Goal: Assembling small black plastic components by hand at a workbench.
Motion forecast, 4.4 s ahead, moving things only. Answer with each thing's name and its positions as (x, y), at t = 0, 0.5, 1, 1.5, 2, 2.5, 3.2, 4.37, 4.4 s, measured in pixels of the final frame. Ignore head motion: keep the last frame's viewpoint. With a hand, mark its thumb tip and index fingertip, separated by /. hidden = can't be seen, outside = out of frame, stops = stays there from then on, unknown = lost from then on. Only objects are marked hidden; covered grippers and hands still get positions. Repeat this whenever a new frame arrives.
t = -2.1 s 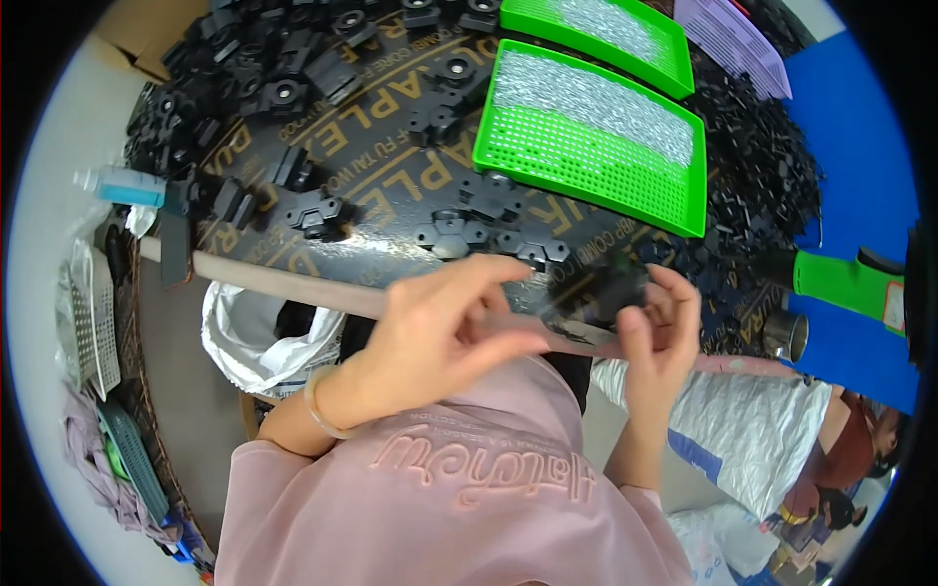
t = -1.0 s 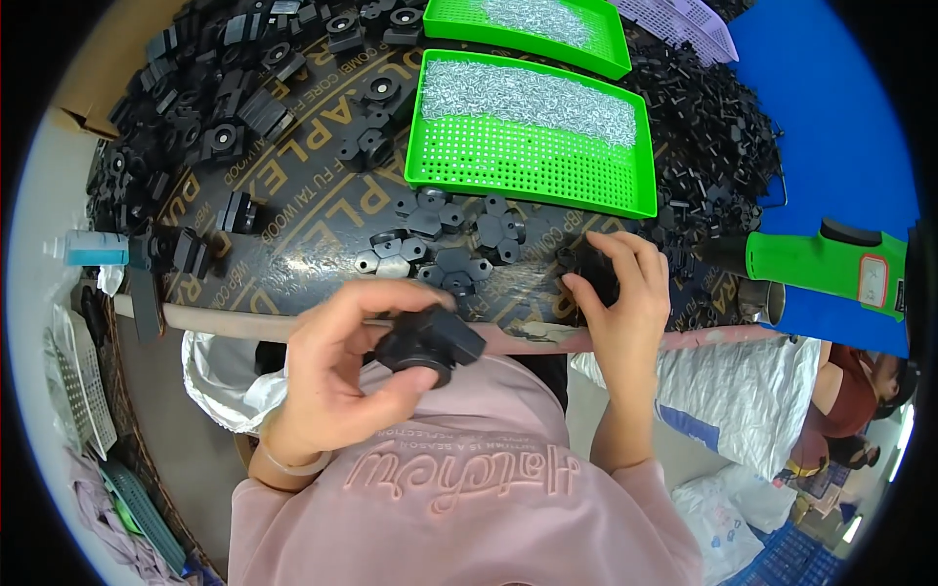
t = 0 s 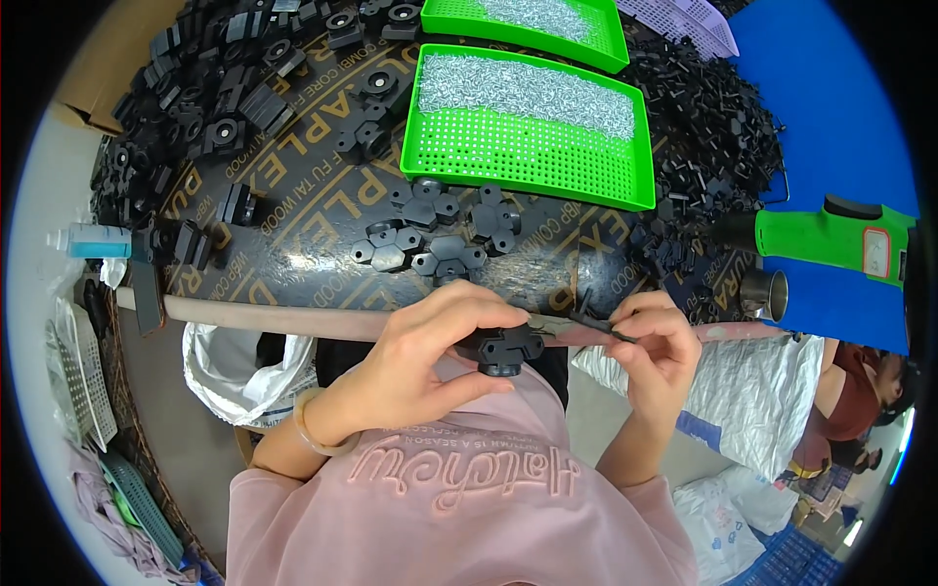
black plastic housing: (500, 349) (503, 343) (518, 355) (516, 352) (515, 356) (510, 345) (505, 342) (502, 234) (502, 234)
black two-pin plastic cap: (601, 324) (570, 385) (549, 386) (544, 384) (540, 390) (536, 377) (544, 331) hidden hidden
black two-pin plastic cap: hidden hidden hidden hidden hidden hidden hidden (566, 288) (586, 291)
left hand: (500, 382)/(522, 309) (495, 360)/(516, 304) (506, 352)/(533, 296) (505, 335)/(536, 300) (509, 340)/(537, 304) (505, 335)/(531, 299) (529, 388)/(518, 290) (255, 214)/(216, 179) (253, 211)/(215, 176)
right hand: (606, 349)/(622, 325) (581, 394)/(599, 359) (554, 383)/(566, 349) (552, 380)/(564, 344) (552, 388)/(558, 355) (546, 378)/(554, 348) (531, 366)/(543, 312) (541, 280)/(558, 261) (564, 279)/(579, 264)

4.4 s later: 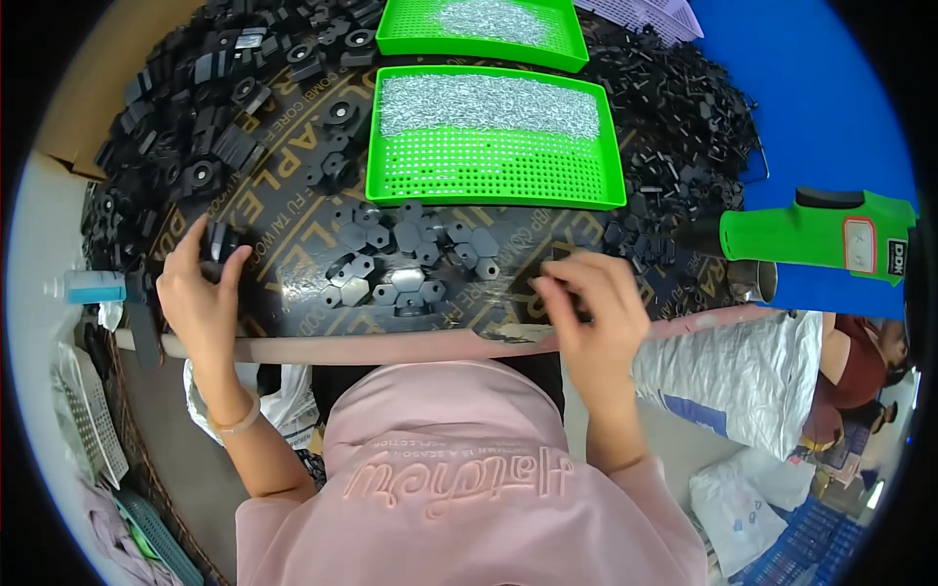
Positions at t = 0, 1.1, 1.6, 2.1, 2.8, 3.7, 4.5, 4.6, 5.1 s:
black plastic housing: (221, 245) (445, 356) (460, 363) (477, 353) (483, 362) (511, 343) (535, 298) (542, 294) (519, 250)
black plastic housing: (185, 281) (185, 281) (185, 281) (185, 281) (185, 281) (185, 281) (185, 281) (189, 278) (214, 262)
black two-pin plastic cap: (569, 297) (581, 339) (568, 341) (533, 358) (515, 360) (533, 345) hidden hidden hidden
left hand: (240, 244)/(201, 212) (464, 411)/(460, 301) (490, 387)/(488, 313) (495, 386)/(494, 280) (493, 378)/(499, 301) (499, 374)/(514, 322) (370, 301)/(338, 256) (257, 263)/(222, 236) (240, 289)/(198, 233)
right hand: (546, 287)/(559, 271) (594, 344)/(597, 328) (591, 347)/(572, 332) (553, 357)/(536, 350) (522, 360)/(531, 357) (477, 361)/(533, 296) (563, 294)/(576, 252) (566, 278)/(577, 244) (602, 258)/(613, 247)

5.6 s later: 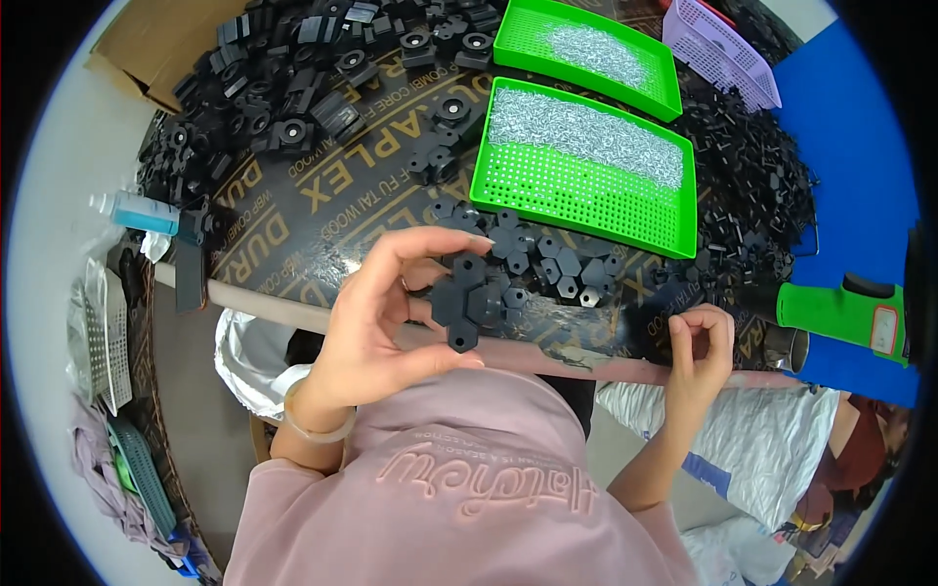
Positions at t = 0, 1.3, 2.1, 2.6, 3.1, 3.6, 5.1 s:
black plastic housing: (467, 302) (555, 382) (556, 377) (555, 376) (568, 392) (556, 384) (407, 228)
black two-pin plastic cap: (695, 337) (639, 398) (581, 405) hidden hidden hidden hidden
left hand: (475, 358)/(470, 242) (537, 425)/(578, 342) (551, 405)/(575, 346) (542, 392)/(572, 338) (568, 422)/(588, 366) (530, 418)/(535, 368) (426, 151)/(426, 109)
right hand: (678, 316)/(686, 322) (684, 331)/(648, 312) (587, 329)/(584, 317) (576, 325)/(583, 295) (667, 365)/(622, 282) (555, 415)/(574, 331) (686, 269)/(713, 262)

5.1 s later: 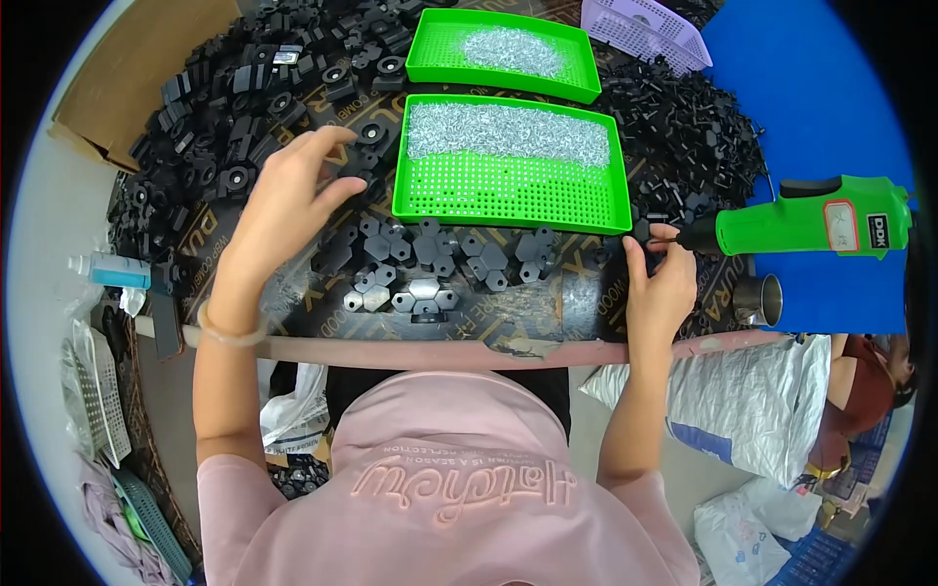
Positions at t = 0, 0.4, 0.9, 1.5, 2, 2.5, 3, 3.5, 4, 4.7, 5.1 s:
black plastic housing: (356, 176) (356, 180) (355, 168) (446, 244) (499, 257) (520, 263) (514, 268) (506, 276) (509, 288) (526, 289) (524, 288)
black two-pin plastic cap: (646, 239) (679, 287) (672, 314) (568, 287) (539, 276) (556, 268) (543, 279) (535, 290) (534, 302) (536, 294) hidden
left hand: (354, 178)/(348, 139) (344, 178)/(345, 132) (352, 183)/(362, 147) (423, 239)/(451, 166) (462, 252)/(476, 190) (490, 260)/(499, 198) (476, 257)/(488, 202) (468, 272)/(480, 210) (474, 285)/(477, 213) (461, 268)/(485, 220) (486, 294)/(491, 224)
right hand: (632, 245)/(659, 232) (659, 269)/(671, 268) (650, 295)/(662, 284) (571, 301)/(574, 271) (556, 274)/(549, 253) (576, 270)/(558, 254) (564, 276)/(548, 255) (551, 290)/(548, 276) (544, 298)/(538, 280) (530, 308)/(537, 233) (514, 312)/(527, 248)

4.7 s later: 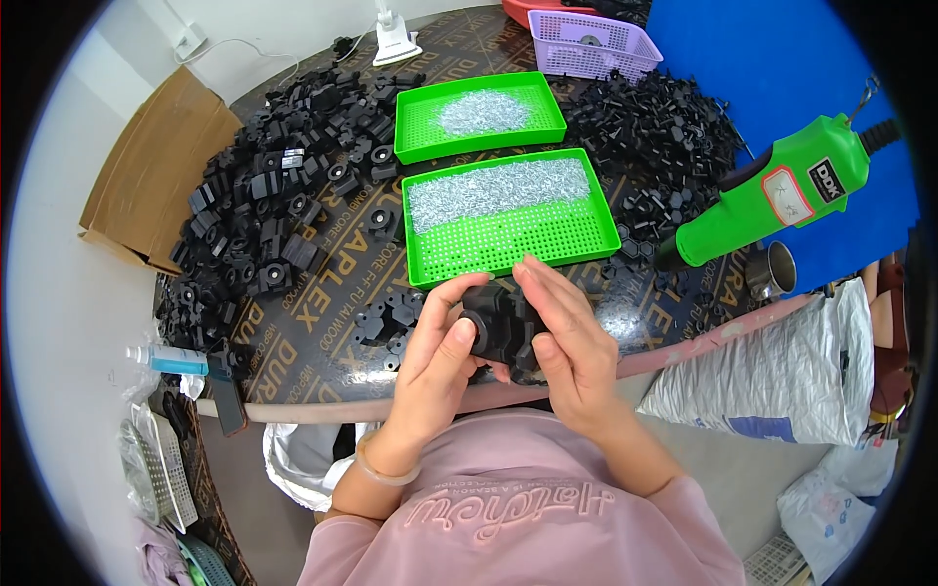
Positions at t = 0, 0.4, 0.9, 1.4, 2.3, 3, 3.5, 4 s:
black plastic housing: (500, 322) (501, 323) (566, 380) (568, 342) (533, 335) stops
black plastic housing: (381, 220) (381, 220) (381, 220) (381, 220) (463, 336) (459, 341) (474, 356) (516, 376)
black two-pin plastic cap: hidden hidden hidden hidden (656, 264) (679, 291) (601, 341) (537, 347)
left hand: (465, 318)/(482, 275) (491, 336)/(487, 277) (554, 405)/(557, 368) (360, 256)/(354, 204) (494, 404)/(480, 284) (490, 389)/(459, 285) (483, 399)/(473, 313) (453, 344)/(517, 340)
right hand: (529, 339)/(520, 276) (520, 346)/(517, 290) (533, 397)/(559, 348) (547, 345)/(570, 319) (645, 265)/(662, 250) (672, 281)/(684, 287) (605, 350)/(622, 325) (549, 375)/(561, 374)

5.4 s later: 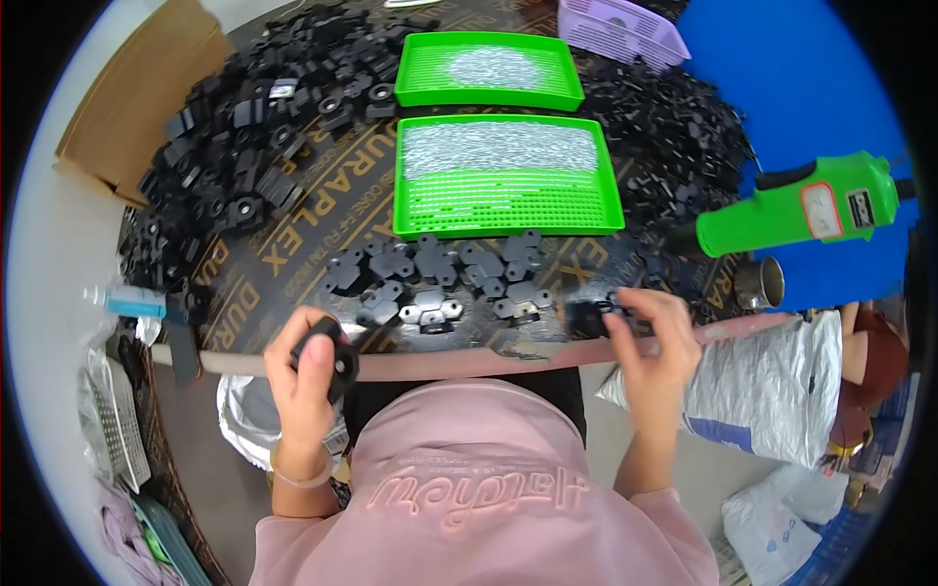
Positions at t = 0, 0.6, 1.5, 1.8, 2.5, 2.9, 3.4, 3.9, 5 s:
black plastic housing: (327, 360) (370, 342) (350, 333) (348, 318) stops
black plastic housing: (243, 212) (243, 212) (243, 212) (243, 212) (278, 236) (417, 320) (423, 355) (453, 366) (453, 367)
black two-pin plastic cap: (616, 311) (620, 298) (661, 294) (662, 304) (631, 305) (587, 340) (510, 386) (483, 394) (470, 410)
left hand: (327, 336)/(338, 343) (322, 282)/(318, 292) (373, 360)/(328, 303) (337, 329)/(284, 272) (305, 265)/(276, 207) (423, 370)/(417, 263) (406, 370)/(466, 305) (423, 336)/(472, 334) (434, 332)/(477, 347)
right hand: (613, 318)/(625, 296) (629, 300)/(631, 283) (666, 296)/(664, 285) (655, 299)/(662, 287) (636, 301)/(637, 286) (583, 347)/(593, 331) (519, 385)/(517, 369) (495, 394)/(492, 380) (480, 420)/(480, 390)

